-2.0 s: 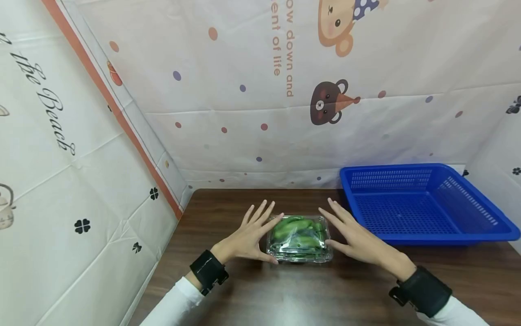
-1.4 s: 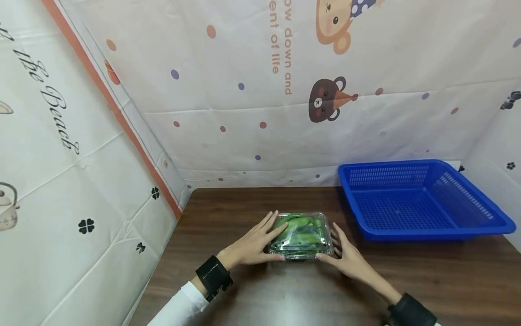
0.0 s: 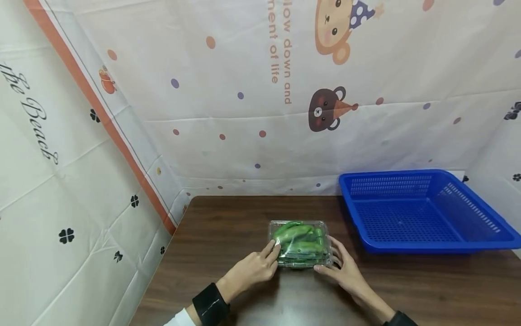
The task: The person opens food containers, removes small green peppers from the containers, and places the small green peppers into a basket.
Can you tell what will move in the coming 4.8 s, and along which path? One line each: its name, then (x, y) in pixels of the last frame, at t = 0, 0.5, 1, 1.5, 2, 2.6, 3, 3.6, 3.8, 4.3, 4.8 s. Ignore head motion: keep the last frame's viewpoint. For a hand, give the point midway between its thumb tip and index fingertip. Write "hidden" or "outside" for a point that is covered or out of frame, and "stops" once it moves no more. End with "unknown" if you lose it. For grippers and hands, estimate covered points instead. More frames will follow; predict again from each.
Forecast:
green pepper with stem: (304, 247) (304, 247) (304, 247) (304, 247) (304, 247) (304, 247) (304, 247) (304, 247) (304, 247) (294, 254) (292, 254)
left hand: (271, 263) (274, 263) (270, 251) (276, 259) (281, 260) (276, 257) (275, 256) (276, 257) (277, 257) (277, 258) (273, 260)
right hand: (325, 253) (324, 254) (324, 254) (325, 267) (324, 265) (327, 241) (327, 212) (327, 205) (319, 208) (295, 255) (292, 257)

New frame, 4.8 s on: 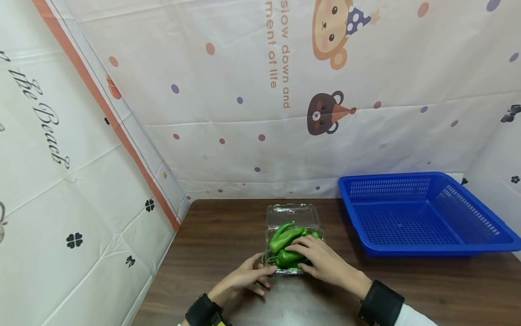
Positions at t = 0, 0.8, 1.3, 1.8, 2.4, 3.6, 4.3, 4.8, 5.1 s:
green pepper with stem: (292, 258) (292, 259) (292, 246) (300, 202) (352, 166) (381, 192) (370, 223) (367, 227) (366, 228)
right hand: (292, 260) (292, 260) (293, 248) (304, 205) (357, 166) (387, 179) (372, 213) (368, 219) (368, 222)

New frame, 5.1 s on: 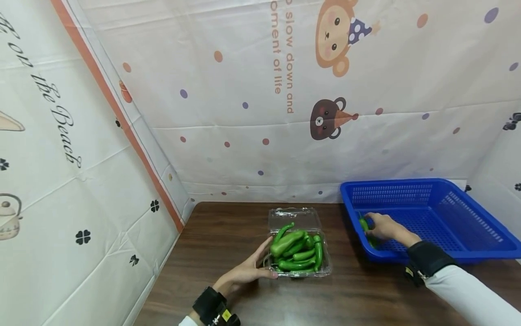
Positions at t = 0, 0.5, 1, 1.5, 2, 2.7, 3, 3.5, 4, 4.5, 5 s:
thick green pepper with stem: (287, 243) (287, 243) (287, 243) (287, 243) (287, 243) (285, 242) (284, 244) (285, 247) (286, 244) (291, 232) (291, 207)
right hand: (370, 227) (371, 223) (379, 207) (352, 189) (313, 196) (288, 240) (285, 249) (286, 248) (288, 244) (293, 231) (294, 208)

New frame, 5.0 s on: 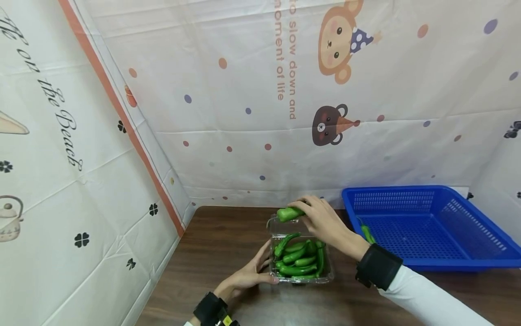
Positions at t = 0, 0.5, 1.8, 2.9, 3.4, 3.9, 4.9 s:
thick green pepper with stem: (293, 213) (302, 199) (387, 183) (393, 221) (389, 230) (381, 236) (383, 241)
right hand: (296, 214) (306, 200) (391, 183) (396, 216) (391, 226) (386, 233) (388, 234)

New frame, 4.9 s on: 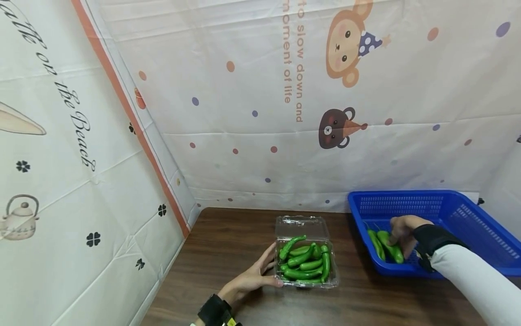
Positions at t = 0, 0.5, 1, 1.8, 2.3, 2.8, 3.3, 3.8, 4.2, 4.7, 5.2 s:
pair of slender green peppers: (296, 253) (296, 253) (296, 253) (296, 253) (296, 253) (291, 256) (291, 257) (292, 255) (297, 240) (355, 169) (385, 175)
right hand: (396, 239) (394, 230) (366, 190) (291, 215) (288, 248) (288, 261) (291, 262) (295, 261) (299, 240) (354, 172) (386, 171)

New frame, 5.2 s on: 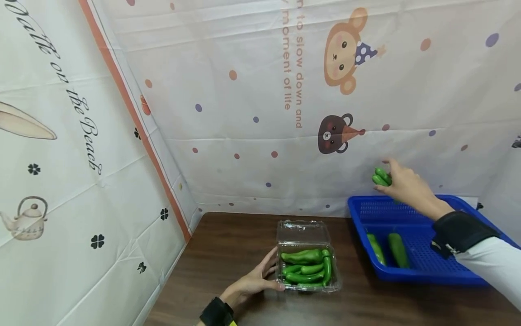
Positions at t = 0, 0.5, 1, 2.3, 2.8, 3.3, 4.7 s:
pair of slender green peppers: (383, 178) (392, 190) (399, 199) (386, 251) stops
right hand: (384, 175) (394, 191) (402, 201) (384, 244) (373, 218) (322, 214) (304, 263)

